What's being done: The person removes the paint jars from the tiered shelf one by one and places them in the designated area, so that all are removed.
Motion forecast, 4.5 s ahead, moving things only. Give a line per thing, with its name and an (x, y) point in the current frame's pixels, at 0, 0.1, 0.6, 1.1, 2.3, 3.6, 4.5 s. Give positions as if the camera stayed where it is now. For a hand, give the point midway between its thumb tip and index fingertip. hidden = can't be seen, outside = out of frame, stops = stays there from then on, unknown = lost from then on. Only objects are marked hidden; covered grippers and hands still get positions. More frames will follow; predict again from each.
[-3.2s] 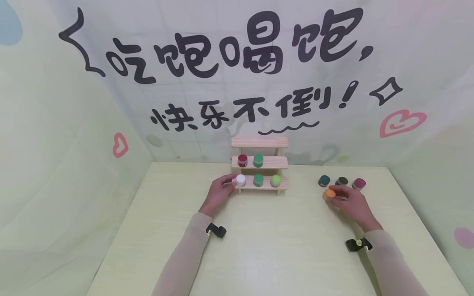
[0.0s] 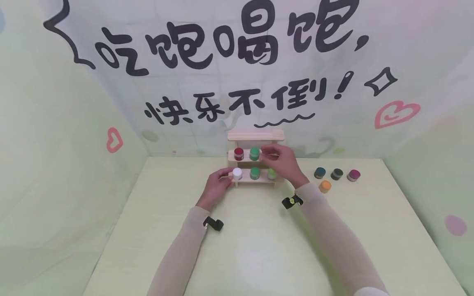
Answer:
green paint jar: (255, 154) (255, 154) (255, 154) (257, 154) (280, 163) (321, 173) (341, 183)
right hand: (262, 153) (260, 153) (256, 152) (257, 152) (280, 161) (323, 172) (344, 181)

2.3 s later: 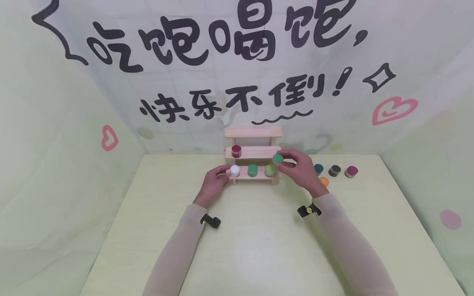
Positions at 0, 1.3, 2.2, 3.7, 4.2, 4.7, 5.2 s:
green paint jar: (278, 160) (319, 171) (339, 180) (341, 186) stops
right hand: (277, 159) (321, 170) (342, 178) (344, 172) (321, 167) (299, 159) (278, 153)

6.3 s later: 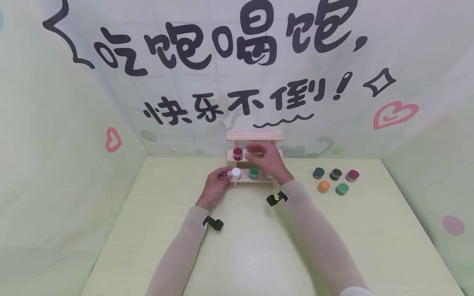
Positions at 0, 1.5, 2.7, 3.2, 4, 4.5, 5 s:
dark red paint jar: (238, 154) (241, 153) (268, 163) (282, 167) (302, 171) (317, 175) (338, 177)
right hand: (247, 151) (239, 152) (267, 162) (280, 167) (303, 172) (318, 175) (339, 177)

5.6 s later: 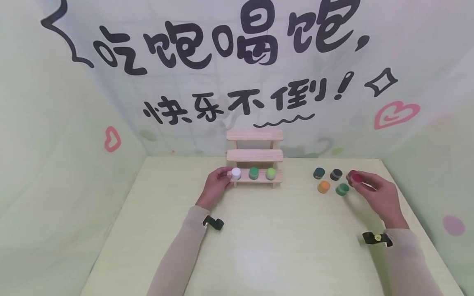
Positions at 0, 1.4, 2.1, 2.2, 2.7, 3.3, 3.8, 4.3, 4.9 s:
dark red paint jar: (356, 179) (361, 190) stops
right hand: (358, 179) (364, 191) (368, 182) (366, 180) (343, 172) (306, 169) (284, 169) (273, 172) (270, 173)

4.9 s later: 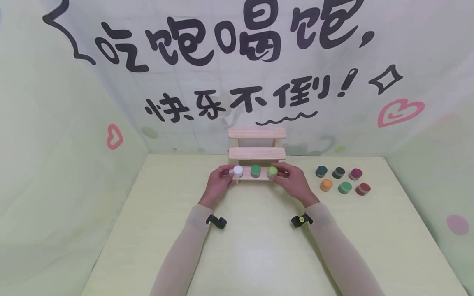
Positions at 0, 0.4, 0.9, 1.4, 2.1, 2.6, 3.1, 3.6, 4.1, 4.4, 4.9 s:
lime green paint jar: (272, 172) (273, 173) (277, 176) (289, 179) (304, 184) (316, 192) (327, 197) (333, 201) (334, 204) stops
right hand: (273, 171) (273, 172) (278, 175) (289, 178) (304, 184) (317, 190) (328, 195) (334, 200) (336, 203) (338, 198) (322, 190)

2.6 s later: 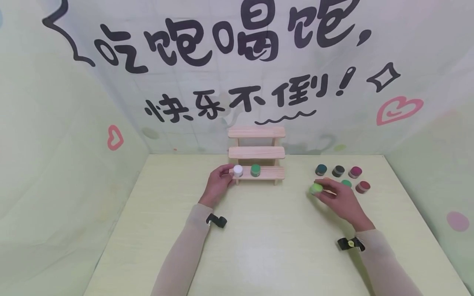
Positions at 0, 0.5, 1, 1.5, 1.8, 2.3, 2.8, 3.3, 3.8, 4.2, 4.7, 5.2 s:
lime green paint jar: (315, 190) (326, 195) (332, 199) (333, 202) stops
right hand: (317, 188) (328, 193) (334, 199) (335, 201) (337, 196) (322, 188) (303, 178) (288, 169) (274, 167) (267, 167) (258, 169) (255, 170)

